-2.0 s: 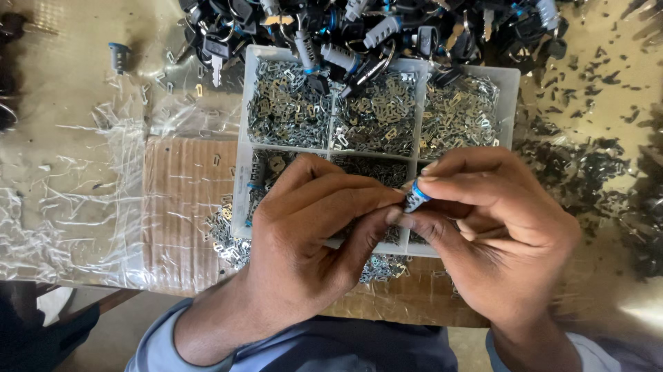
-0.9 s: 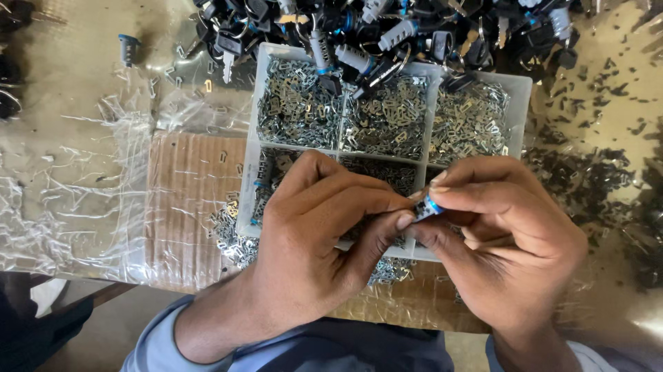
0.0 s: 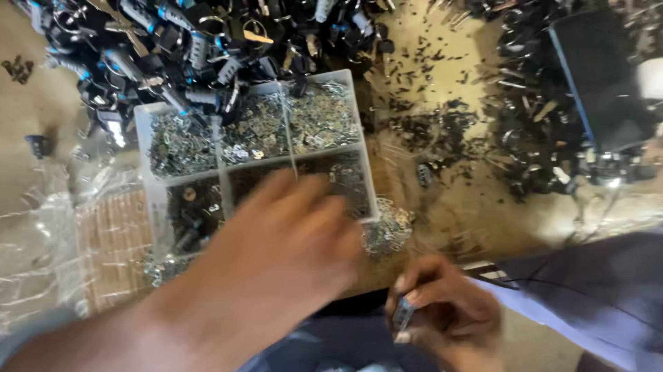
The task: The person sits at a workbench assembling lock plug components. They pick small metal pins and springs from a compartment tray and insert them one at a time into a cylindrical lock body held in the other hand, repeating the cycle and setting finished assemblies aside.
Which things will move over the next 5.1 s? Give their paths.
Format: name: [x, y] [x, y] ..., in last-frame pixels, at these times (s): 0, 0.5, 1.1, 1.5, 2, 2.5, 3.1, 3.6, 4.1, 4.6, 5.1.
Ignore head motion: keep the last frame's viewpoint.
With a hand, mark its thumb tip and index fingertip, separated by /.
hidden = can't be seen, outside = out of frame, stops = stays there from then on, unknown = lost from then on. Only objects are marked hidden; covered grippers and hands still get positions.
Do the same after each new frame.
grey lock plug with blue ring: [404, 313] [391, 335] [387, 324] [432, 296] [452, 236] [476, 303] [385, 342] [384, 349] [390, 352] [364, 345] [357, 325]
pair of black-headed keys on a ring: hidden hidden hidden [295, 336] [409, 258] [418, 247] stops
left hand: [326, 255]/[335, 229] [524, 126]/[529, 120] [537, 132]/[552, 102] [302, 349]/[293, 328] [372, 302]/[380, 275] [323, 327]/[334, 303] [348, 340]/[341, 335] [375, 357]/[366, 339] [359, 357]/[355, 344] [341, 334]/[325, 329] [328, 350]/[319, 328]
right hand: [400, 333]/[410, 299] [389, 351]/[400, 325] [382, 341]/[394, 313] [431, 313]/[448, 289] [449, 258]/[474, 232] [456, 325]/[480, 283] [383, 368]/[391, 320] outside/[390, 339] outside/[397, 329] outside/[369, 333] [357, 355]/[365, 318]

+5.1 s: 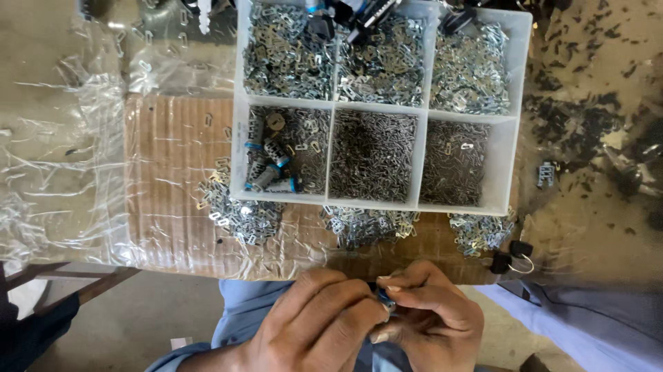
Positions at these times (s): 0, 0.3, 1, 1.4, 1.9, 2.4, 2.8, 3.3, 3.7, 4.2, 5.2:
grey lock plug with blue ring: [384, 300] [357, 300] [381, 319] [379, 331] [372, 328] [396, 318] [397, 326] [384, 317] [395, 317] [431, 323] [402, 322]
left hand: [369, 326]/[371, 305] [348, 338]/[350, 322] [319, 264]/[291, 220] [313, 266]/[285, 220] [321, 316]/[329, 302] [366, 349]/[379, 331] [345, 302]/[346, 282] [366, 320]/[361, 313] [390, 330]/[398, 315] [398, 297]/[414, 267] [336, 291]/[341, 278]
right hand: [377, 328]/[395, 296] [368, 334]/[370, 300] [377, 339]/[388, 297] [374, 349]/[385, 314] [368, 335]/[383, 304] [388, 342]/[400, 309] [388, 341]/[403, 306] [374, 341]/[395, 304] [390, 342]/[402, 309] [419, 340]/[439, 308] [393, 340]/[415, 302]

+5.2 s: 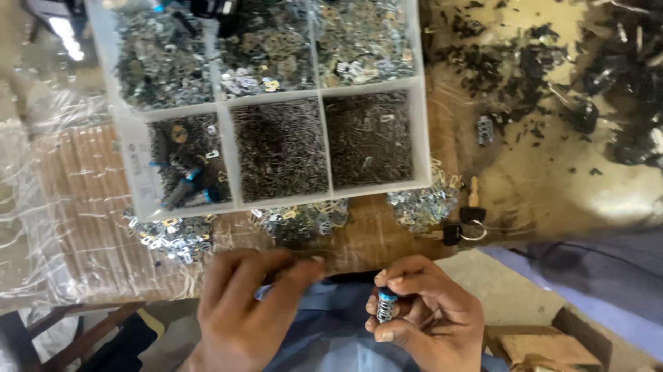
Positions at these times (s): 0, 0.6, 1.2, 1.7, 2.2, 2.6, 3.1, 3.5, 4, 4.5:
grey lock plug with blue ring: [385, 306] [380, 305] [357, 350] [388, 303] [363, 307] [392, 311] [458, 288] [441, 261] hidden hidden
pair of black-headed keys on a ring: [466, 225] [466, 225] [466, 225] [466, 225] [466, 225] [466, 225] [466, 225] [289, 270] [282, 336] hidden
left hand: [309, 288]/[310, 274] [362, 314]/[356, 311] [344, 358]/[343, 323] [326, 294]/[324, 277] [358, 339]/[363, 321] [379, 350]/[400, 338] [451, 303]/[454, 256] [341, 299]/[331, 269] [343, 310]/[332, 311] [194, 170]/[207, 159]
right hand: [380, 325]/[395, 284] [375, 321]/[386, 284] [360, 364]/[353, 345] [380, 315]/[394, 278] [375, 324]/[373, 293] [410, 336]/[403, 313] [459, 305]/[469, 274] [459, 276]/[475, 245] [353, 322]/[344, 313] [296, 153]/[292, 125]

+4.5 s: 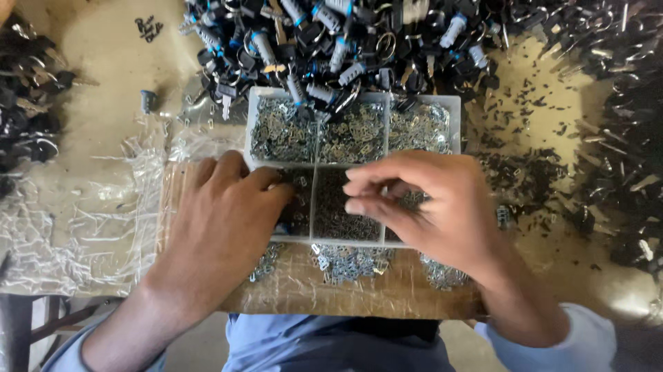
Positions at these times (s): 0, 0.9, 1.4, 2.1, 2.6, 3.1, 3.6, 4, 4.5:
grey lock plug with blue ring: hidden [389, 189] [390, 190] [385, 200] [383, 208] [382, 211] [382, 206] [387, 193] [386, 203]
left hand: [261, 206]/[272, 200] [342, 215]/[343, 202] [359, 212]/[356, 194] [362, 215]/[364, 200] [366, 216]/[361, 202] [364, 226]/[365, 217] [360, 212]/[356, 199] [364, 209]/[364, 193] [368, 211]/[365, 198]
right hand: [352, 207]/[353, 186] [399, 190]/[390, 168] [389, 207]/[397, 174] [394, 212]/[399, 181] [389, 222]/[393, 200] [385, 224]/[394, 204] [387, 214]/[393, 190] [388, 202]/[396, 167] [393, 211]/[398, 181]

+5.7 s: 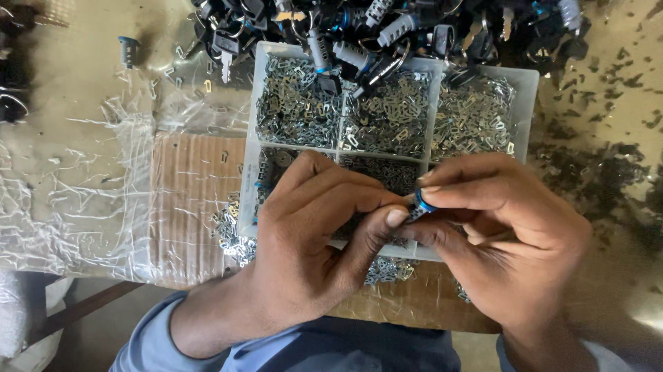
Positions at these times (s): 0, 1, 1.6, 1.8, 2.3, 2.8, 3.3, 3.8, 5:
grey lock plug with blue ring: [420, 206] [419, 220] [431, 185] [438, 183] [436, 185] [427, 196] [416, 205] [417, 207] [421, 209]
left hand: [400, 211]/[394, 200] [406, 235]/[383, 220] [399, 222]/[383, 207] [401, 224]/[390, 202] [391, 205]/[383, 192] [391, 222]/[389, 208] [392, 221]/[379, 207] [384, 199]/[380, 190] [387, 227]/[374, 209]
right hand: [420, 215]/[433, 185] [406, 233]/[429, 211] [430, 205]/[450, 164] [433, 198]/[453, 158] [434, 203]/[454, 162] [429, 208]/[445, 172] [421, 211]/[432, 191] [420, 217]/[437, 191] [426, 225]/[441, 199]

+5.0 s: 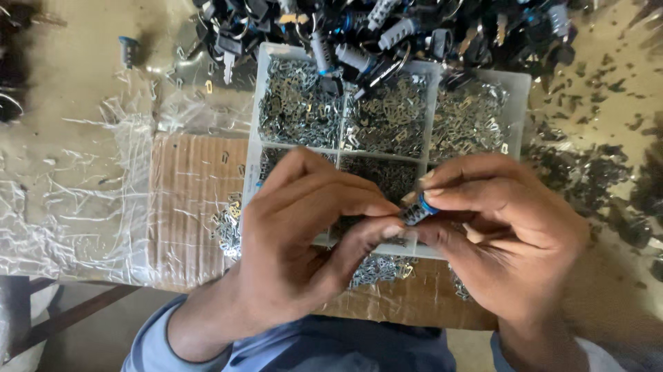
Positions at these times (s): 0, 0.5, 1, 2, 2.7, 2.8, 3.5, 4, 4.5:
grey lock plug with blue ring: [418, 209] [472, 336] [404, 362] [515, 288] outside outside [398, 353] outside [419, 364]
left hand: [387, 226]/[374, 208] [366, 237]/[389, 216] [654, 129]/[653, 125] [413, 314]/[439, 301] [397, 319]/[420, 280] [419, 325]/[416, 286] [387, 358]/[385, 352] outside [337, 338]/[347, 312]
right hand: [423, 225]/[438, 199] [453, 347]/[489, 332] [394, 366]/[411, 349] [501, 315]/[544, 300] outside/[448, 363] outside outside/[405, 338] outside outside/[424, 342]

